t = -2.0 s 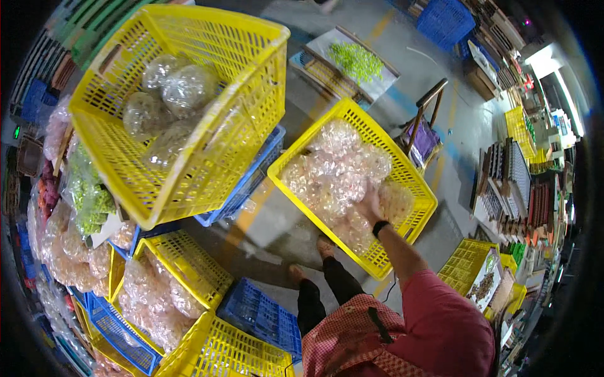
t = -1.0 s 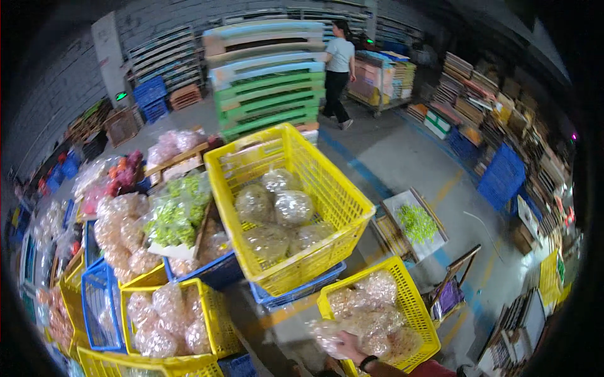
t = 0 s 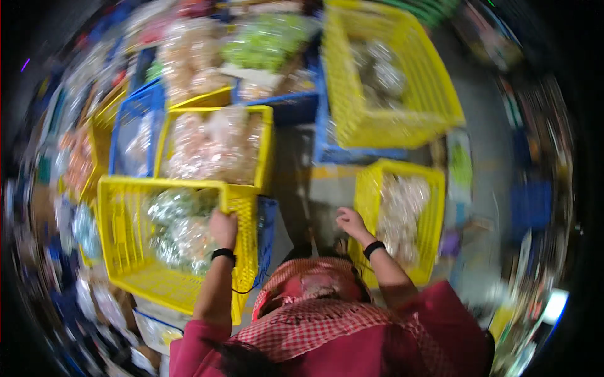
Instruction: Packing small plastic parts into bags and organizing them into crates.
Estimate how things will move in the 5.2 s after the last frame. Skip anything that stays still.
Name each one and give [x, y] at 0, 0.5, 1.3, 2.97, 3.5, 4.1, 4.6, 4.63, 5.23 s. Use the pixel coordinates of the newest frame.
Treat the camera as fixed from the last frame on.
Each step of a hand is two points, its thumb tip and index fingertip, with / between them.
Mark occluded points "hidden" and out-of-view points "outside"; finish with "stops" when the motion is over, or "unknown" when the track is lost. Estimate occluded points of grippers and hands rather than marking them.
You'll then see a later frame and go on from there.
clear bag of pale pink parts: hidden [382, 250] [391, 254] [246, 129] [235, 126] stops
yellow crate of pink bags: [215, 151] [215, 151] [215, 151] [215, 151] [222, 158] [224, 159] [225, 159] [223, 157] [201, 152]
left hand: [232, 214]/[224, 214] [195, 208]/[194, 206] [188, 223]/[182, 219] [248, 242]/[234, 231] [269, 264]/[259, 257] [250, 236]/[244, 229] [262, 237]/[258, 234] [259, 236]/[255, 233] [256, 244]/[247, 232]
right hand: [336, 218]/[337, 207] [378, 273]/[392, 272] [395, 259]/[405, 256] [259, 144]/[250, 123] [274, 135]/[279, 137] [278, 130]/[281, 136] [273, 133]/[270, 137] [267, 131]/[265, 135] [211, 122]/[210, 123]

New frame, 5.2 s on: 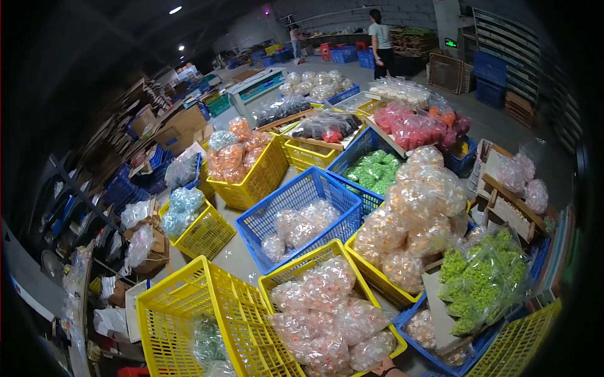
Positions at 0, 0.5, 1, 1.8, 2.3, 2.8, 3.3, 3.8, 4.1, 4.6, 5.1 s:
right hand: [365, 306]/[364, 302] [383, 371]/[380, 371] outside unknown

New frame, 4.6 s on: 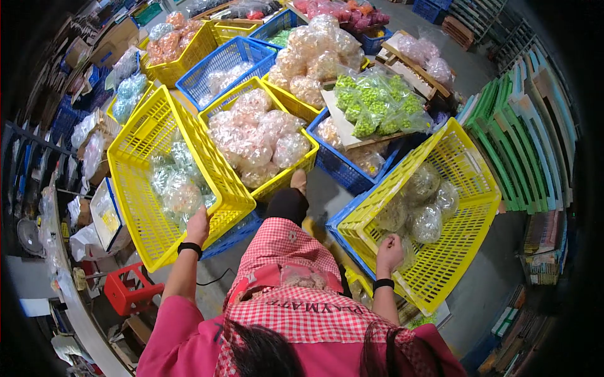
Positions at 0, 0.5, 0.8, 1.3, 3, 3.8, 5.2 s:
clear bag of pale pink parts: hidden hidden hidden hidden [336, 313] [326, 315] [222, 77]
left hand: [212, 214]/[204, 213] [212, 213]/[204, 211] [209, 211]/[203, 207] [214, 210]/[206, 209] [172, 191]/[177, 175] [187, 193]/[184, 189] [217, 231]/[215, 223]
right hand: [390, 239]/[390, 236] [392, 243]/[392, 242] [390, 240]/[390, 238] [389, 239]/[388, 240] [285, 335]/[300, 347] [320, 317]/[318, 315] [250, 120]/[258, 115]

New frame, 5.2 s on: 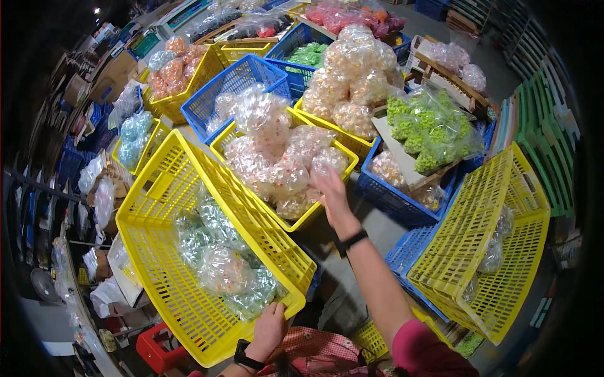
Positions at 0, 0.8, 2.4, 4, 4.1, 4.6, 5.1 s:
clear bag of pale pink parts: [261, 113] [305, 146] [305, 146] hidden hidden hidden hidden
clear bag of pale pink parts: hidden [392, 364] [416, 349] hidden hidden hidden hidden
left hand: [287, 319]/[283, 311] [274, 295]/[267, 289] [270, 307]/[267, 302] [293, 337]/[278, 324] outside/[258, 374] outside [179, 370]/[180, 368]
right hand: [316, 177]/[321, 165] outside [419, 363]/[424, 359] [352, 206]/[348, 201] [364, 256]/[364, 254] [322, 341]/[322, 331] [259, 362]/[266, 354]

